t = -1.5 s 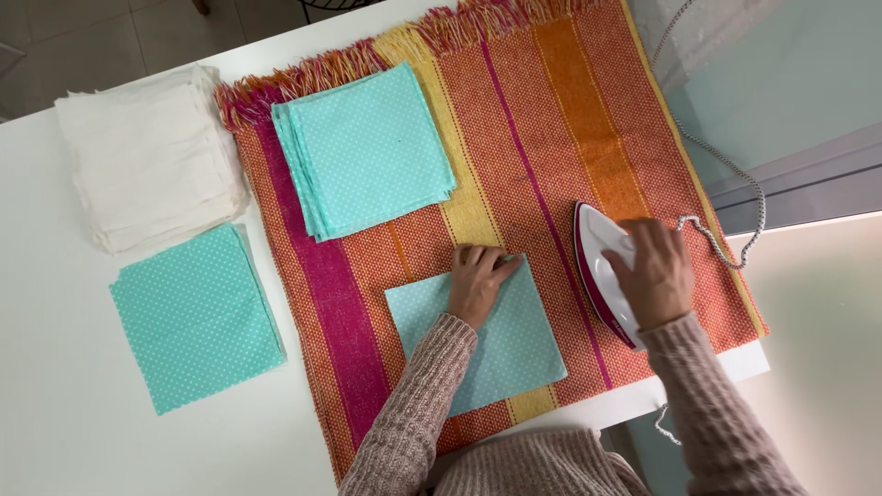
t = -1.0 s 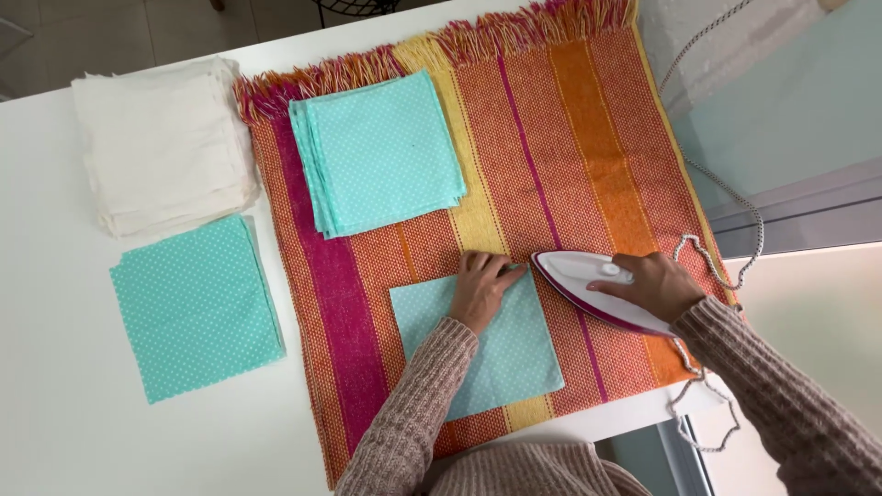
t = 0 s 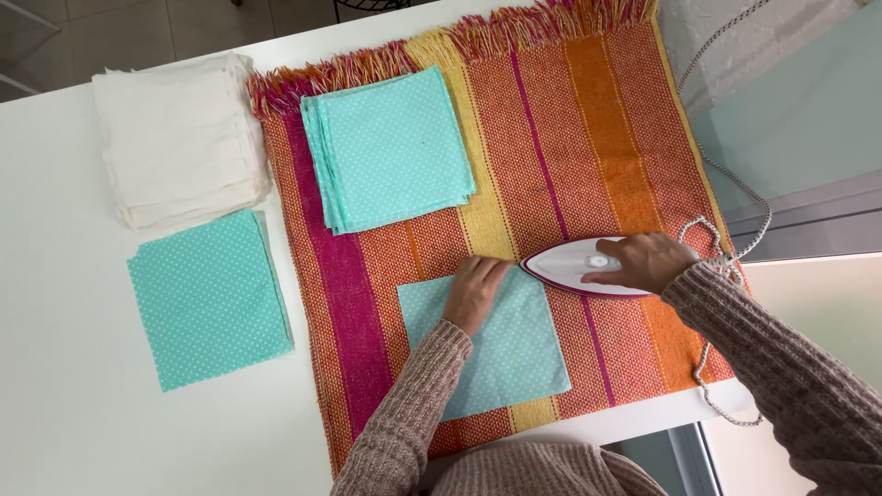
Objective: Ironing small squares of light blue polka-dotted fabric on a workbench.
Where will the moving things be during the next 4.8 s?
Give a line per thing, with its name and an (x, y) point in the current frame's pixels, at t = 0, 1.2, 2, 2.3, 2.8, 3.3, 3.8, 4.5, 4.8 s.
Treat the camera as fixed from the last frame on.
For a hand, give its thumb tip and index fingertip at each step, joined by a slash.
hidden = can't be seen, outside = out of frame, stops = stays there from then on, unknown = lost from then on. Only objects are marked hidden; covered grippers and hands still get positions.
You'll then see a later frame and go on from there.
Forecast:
white and magenta iron: (595, 267) (547, 252) (517, 255) (492, 262) (458, 273) (455, 273) (455, 274) (496, 269) (531, 264)
left hand: (505, 269)/(511, 264) (444, 290)/(453, 281) (401, 295)/(409, 288) (398, 294)/(409, 287) (352, 296)/(354, 270) (354, 299)/(351, 269) (354, 300)/(351, 269) (425, 312)/(413, 280) (446, 318)/(422, 285)
right hand: (588, 277)/(607, 258) (538, 272)/(543, 247) (506, 274)/(509, 247) (479, 280)/(488, 254) (436, 292)/(450, 264) (432, 291)/(444, 265) (433, 292)/(445, 268) (473, 285)/(486, 256) (510, 279)/(521, 249)

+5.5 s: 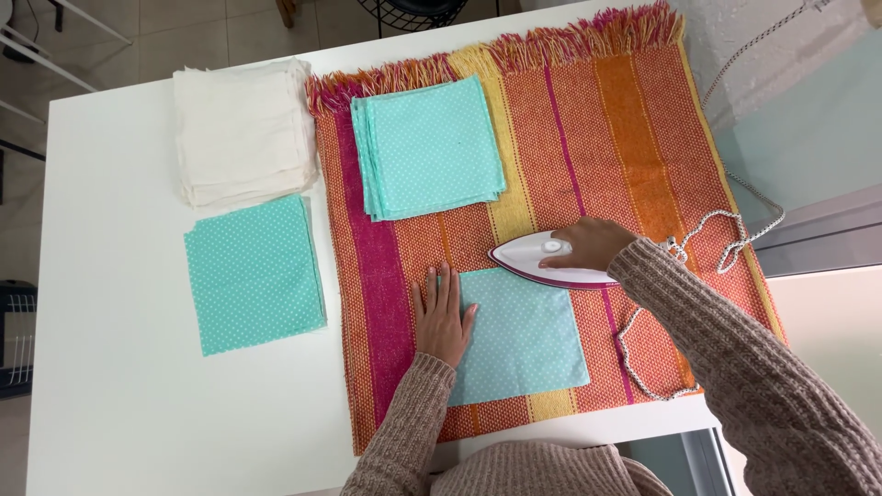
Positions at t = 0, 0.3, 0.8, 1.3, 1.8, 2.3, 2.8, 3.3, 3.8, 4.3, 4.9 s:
white and magenta iron: (562, 258) (562, 257) (562, 258) (517, 265) (468, 268) (478, 267) (573, 264) (620, 260) (633, 265) stops
light blue polka-dot fabric square: (510, 332) (510, 332) (510, 332) (510, 332) (510, 332) (510, 332) (510, 332) (510, 332) (505, 335) (499, 310) (494, 304)
left hand: (475, 304)/(455, 269) (475, 304)/(455, 270) (474, 303)/(454, 269) (447, 299)/(421, 270) (388, 299)/(370, 270) (387, 300)/(368, 269) (453, 297)/(440, 264) (440, 269)/(434, 266) (442, 280)/(433, 281) (437, 275)/(437, 262) (563, 359)/(556, 344)
right hand: (544, 265)/(555, 241) (543, 265)/(555, 242) (540, 263)/(555, 242) (493, 271)/(504, 250) (442, 278)/(458, 259) (452, 278)/(468, 259) (545, 259)/(565, 241) (584, 238)/(606, 220) (545, 270)/(536, 256) (533, 254)/(524, 249) (580, 344)/(577, 340)

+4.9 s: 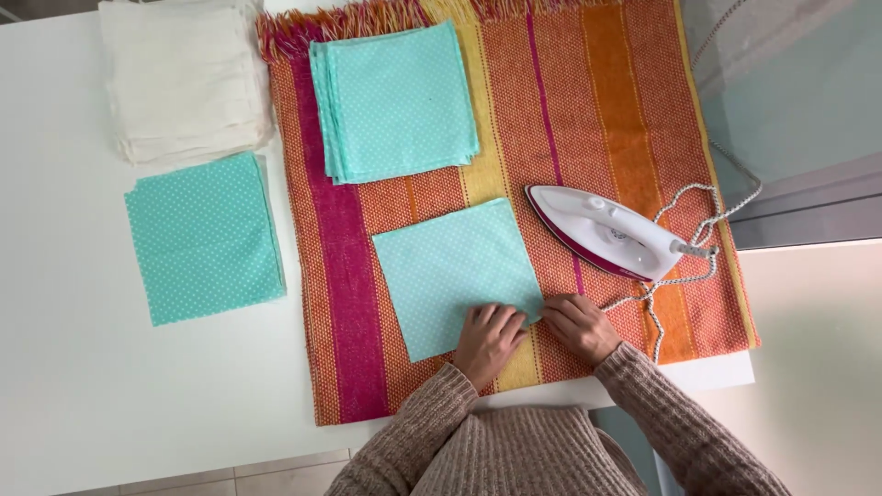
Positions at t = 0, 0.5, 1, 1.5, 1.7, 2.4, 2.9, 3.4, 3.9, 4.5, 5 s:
white and magenta iron: (606, 231) (606, 231) (606, 231) (606, 231) (602, 235) (635, 304) (624, 307) (601, 316) (581, 327) (542, 337) (506, 340)
left hand: (527, 331)/(522, 315) (527, 325)/(534, 320) (526, 322)/(541, 318) (526, 322)/(543, 316) (526, 322)/(542, 316) (526, 324)/(539, 319) (521, 325)/(523, 315) (493, 334)/(492, 326) (454, 352)/(452, 345) (429, 355)/(424, 350) (410, 355)/(405, 348)
right hand: (545, 317)/(542, 313) (547, 317)/(548, 311) (546, 316)/(550, 307) (621, 317)/(626, 312) (590, 240)/(608, 211) (630, 322)/(645, 299) (617, 325)/(638, 305) (591, 336)/(611, 315) (571, 351)/(591, 329) (526, 363)/(548, 339) (485, 365)/(509, 341)

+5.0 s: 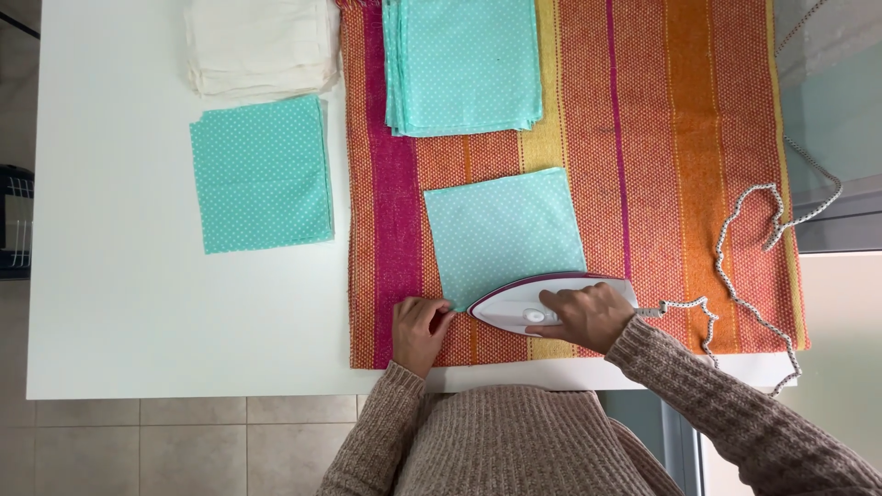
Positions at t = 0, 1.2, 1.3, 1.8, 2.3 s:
white and magenta iron: (550, 307) (525, 305) (527, 302) (558, 304) (603, 289)
left hand: (453, 311)/(449, 304) (392, 305)/(400, 287) (398, 312)/(405, 290) (472, 344)/(463, 308) (470, 343)/(466, 309)
right hand: (530, 327)/(555, 308) (513, 324)/(509, 295) (517, 317)/(504, 290) (555, 310)/(543, 276) (605, 287)/(613, 249)

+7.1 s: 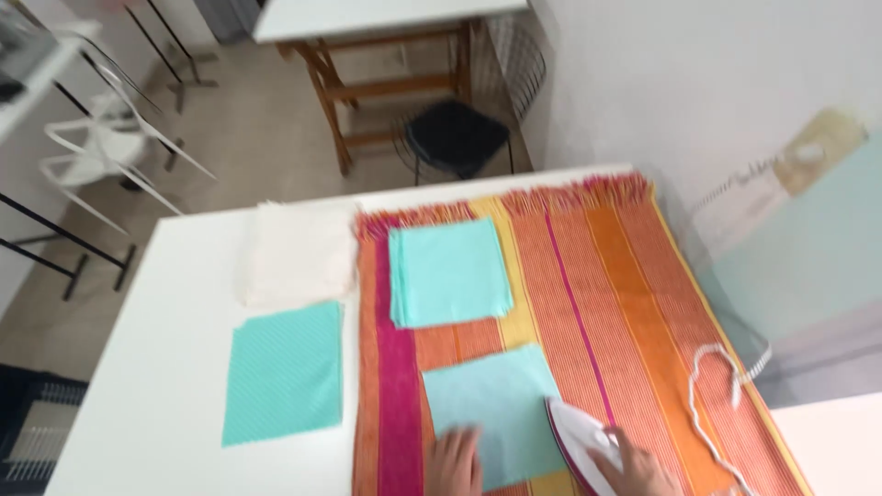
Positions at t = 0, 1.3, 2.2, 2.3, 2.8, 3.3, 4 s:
white and magenta iron: (593, 452) (563, 405) (549, 375) (546, 374) (545, 368) (543, 370) (571, 379)
left hand: (479, 434)/(480, 407) (515, 380)/(519, 351) (511, 382)/(507, 353) (511, 382)/(504, 351) (512, 380)/(504, 347) (512, 382)/(496, 349) (509, 360)/(499, 359)
right hand: (594, 457)/(611, 441) (563, 390)/(577, 379) (544, 362)/(559, 351) (542, 359)/(556, 348) (540, 354)/(553, 343) (538, 354)/(550, 342) (566, 361)/(579, 350)

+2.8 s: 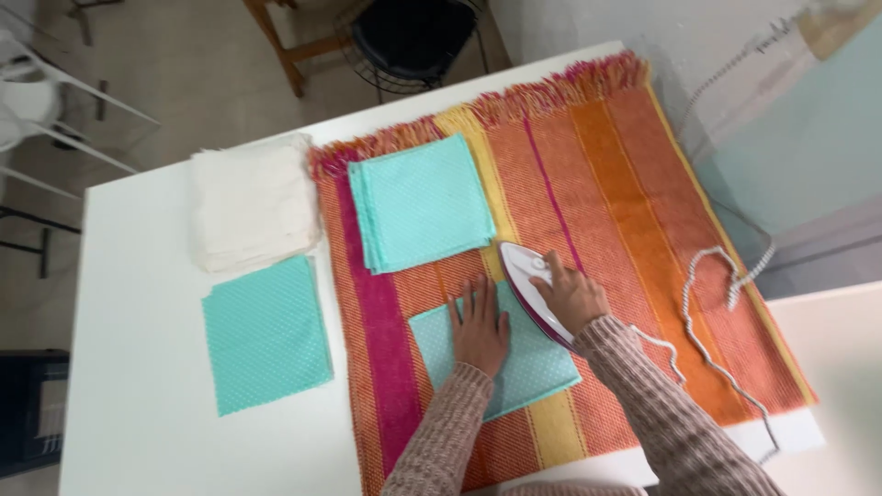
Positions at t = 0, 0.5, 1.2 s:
white and magenta iron: (539, 292) (536, 296) (567, 299)
left hand: (505, 312)/(491, 280) (505, 314)/(483, 283) (501, 286)/(491, 286)
right hand: (531, 279)/(544, 264) (529, 281)/(540, 264) (559, 281)/(573, 265)

